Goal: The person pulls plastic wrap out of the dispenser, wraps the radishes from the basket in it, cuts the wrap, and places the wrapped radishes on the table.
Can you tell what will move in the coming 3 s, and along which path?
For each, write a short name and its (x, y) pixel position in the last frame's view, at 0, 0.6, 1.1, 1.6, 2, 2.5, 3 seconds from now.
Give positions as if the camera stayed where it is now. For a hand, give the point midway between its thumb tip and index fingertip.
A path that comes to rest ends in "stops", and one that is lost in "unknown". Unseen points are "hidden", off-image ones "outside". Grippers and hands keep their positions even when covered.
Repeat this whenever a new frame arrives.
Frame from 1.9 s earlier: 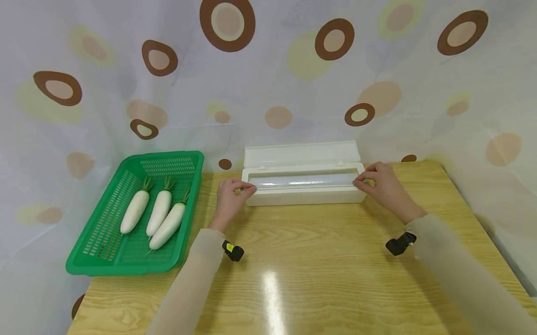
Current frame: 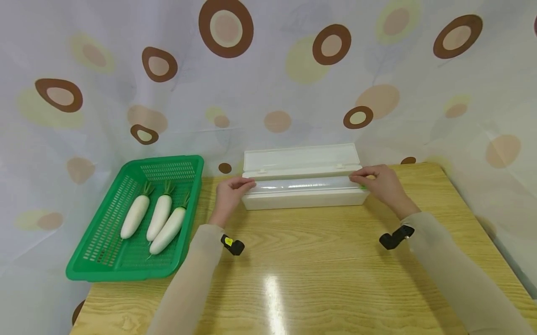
clear plastic wrap sheet: (303, 183) (303, 180) (305, 177) (304, 173) (303, 168) (302, 166) (302, 162)
left hand: (261, 182) (258, 175) (256, 168) (252, 162) (248, 157) (244, 150) (240, 142)
right hand: (353, 178) (357, 169) (362, 163) (365, 155) (367, 149) (371, 140) (376, 132)

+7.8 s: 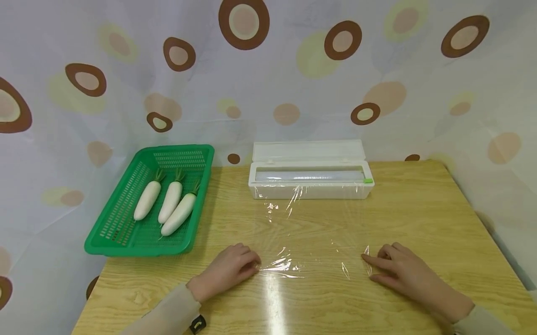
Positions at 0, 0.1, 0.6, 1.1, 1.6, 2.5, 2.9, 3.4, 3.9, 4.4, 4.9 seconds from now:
white radish with green top: (148, 199) (148, 199) (148, 199) (150, 196) (152, 193) (156, 198) (151, 194) (144, 177) (172, 173) (232, 191) (290, 224)
left hand: (266, 263) (266, 263) (246, 214) (192, 168) (163, 179) (169, 194) (164, 190) (158, 170) (185, 168) (242, 187) (297, 224)

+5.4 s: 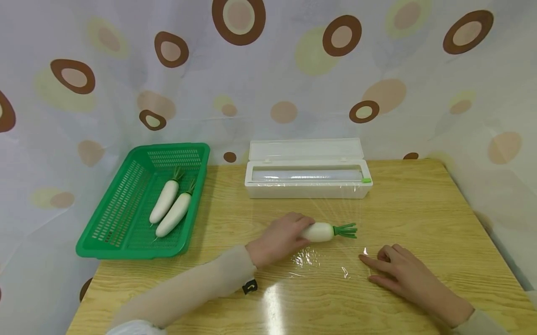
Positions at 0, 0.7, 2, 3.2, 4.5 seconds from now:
white radish with green top: (311, 233) (309, 233) (308, 239) (306, 242) (303, 241)
left hand: (316, 231) (315, 231) (316, 236) (301, 235) (259, 245)
right hand: (365, 263) (365, 263) (365, 264) (367, 265) (374, 252)

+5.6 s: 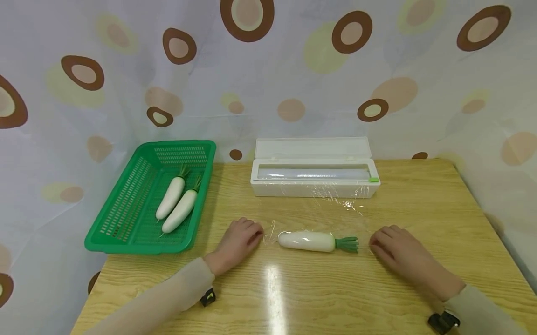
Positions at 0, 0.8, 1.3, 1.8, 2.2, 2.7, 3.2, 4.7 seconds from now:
white radish with green top: (308, 241) (311, 241) (311, 239) (310, 231) (309, 229) (309, 223) (309, 219) (308, 211)
clear plastic wrap sheet: (315, 221) (315, 222) (314, 220) (314, 216) (314, 215) (313, 211) (313, 208) (312, 203)
left hand: (269, 232) (309, 241) (306, 234) (304, 225) (303, 225) (302, 219) (300, 215) (297, 206)
right hand: (373, 244) (334, 244) (335, 239) (331, 231) (331, 228) (331, 221) (334, 218) (338, 209)

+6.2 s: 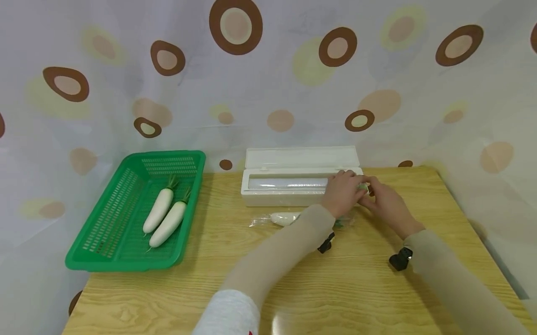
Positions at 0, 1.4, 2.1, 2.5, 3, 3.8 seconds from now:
small green slide cutter: (363, 187) (348, 188) (286, 188) (271, 189) (266, 189) (254, 190)
left hand: (369, 186) (352, 188) (291, 190) (278, 190) (272, 190) (262, 190)

